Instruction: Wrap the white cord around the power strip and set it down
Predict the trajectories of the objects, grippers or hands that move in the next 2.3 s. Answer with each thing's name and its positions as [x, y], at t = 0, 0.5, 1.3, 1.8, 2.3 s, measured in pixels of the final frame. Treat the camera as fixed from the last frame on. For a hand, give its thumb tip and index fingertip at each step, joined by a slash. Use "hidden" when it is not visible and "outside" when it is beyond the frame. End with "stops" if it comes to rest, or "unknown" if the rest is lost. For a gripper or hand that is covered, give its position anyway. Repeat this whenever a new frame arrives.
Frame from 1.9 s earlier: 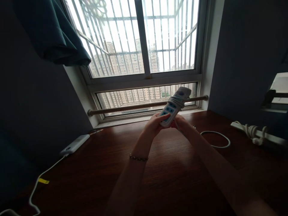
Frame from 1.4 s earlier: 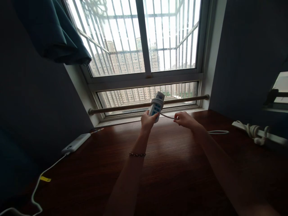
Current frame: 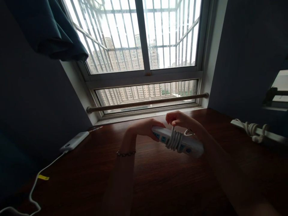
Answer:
white power strip with blue sockets and cord: [176, 141] [176, 103] [157, 103] [154, 106] [169, 119]
left hand: [160, 141]/[166, 133] [165, 117]/[165, 109] [156, 112]/[153, 109] [153, 111]/[150, 111] [165, 126]/[162, 123]

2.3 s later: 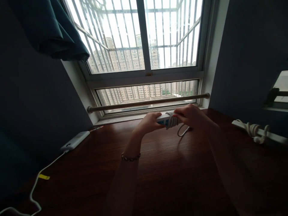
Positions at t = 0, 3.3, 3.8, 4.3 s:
white power strip with blue sockets and cord: [170, 119] [169, 102] [166, 92] [159, 94]
left hand: [166, 126]/[163, 123] [155, 115]/[157, 111] [152, 103]/[157, 104] [150, 101]/[154, 102]

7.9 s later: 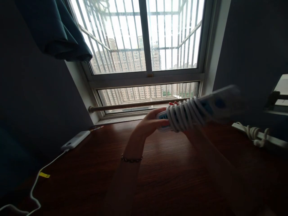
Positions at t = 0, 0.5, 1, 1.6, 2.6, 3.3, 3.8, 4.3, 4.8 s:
white power strip with blue sockets and cord: [191, 113] [165, 94] [163, 96] [153, 95] [165, 94] [167, 95] [172, 86] [163, 91] [162, 90]
left hand: [171, 122]/[173, 114] [156, 103]/[161, 103] [154, 104]/[158, 103] [145, 101]/[151, 100] [162, 101]/[168, 106] [171, 105]/[170, 106] [178, 116]/[165, 102] [170, 104]/[167, 108] [170, 108]/[165, 104]
right hand: [174, 104]/[173, 107] [171, 107]/[172, 106] [171, 106]/[174, 106] [164, 113]/[167, 109] [172, 111]/[177, 106] [179, 110]/[180, 109] [178, 110]/[181, 115] [177, 108]/[177, 110] [174, 110]/[177, 112]

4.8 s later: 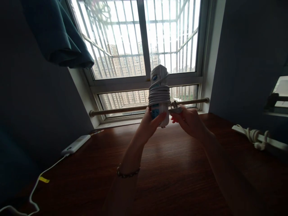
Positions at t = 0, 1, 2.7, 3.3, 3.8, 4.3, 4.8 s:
white power strip with blue sockets and cord: [159, 95] [157, 97] [170, 110] [155, 106] [164, 100] [166, 98] [168, 99]
left hand: [167, 112]/[163, 108] [162, 119]/[158, 110] [163, 115]/[174, 114] [149, 112]/[155, 111] [156, 112]/[168, 117] [162, 115]/[168, 118] [165, 121]/[169, 120]
right hand: [171, 114]/[175, 116] [167, 113]/[169, 121] [181, 103]/[176, 109] [167, 125]/[168, 118] [171, 115]/[172, 114] [174, 112]/[175, 111] [171, 118]/[174, 114]

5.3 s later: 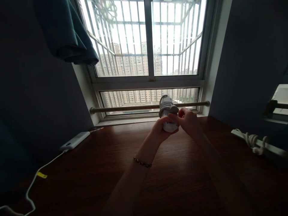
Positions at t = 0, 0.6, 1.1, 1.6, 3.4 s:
white power strip with blue sockets and cord: [167, 109] [164, 113] [201, 129] [234, 144] [231, 149]
right hand: [170, 114]/[181, 117] [168, 121]/[169, 127] [210, 138]/[211, 143] [247, 153]/[257, 162] outside/[159, 209]

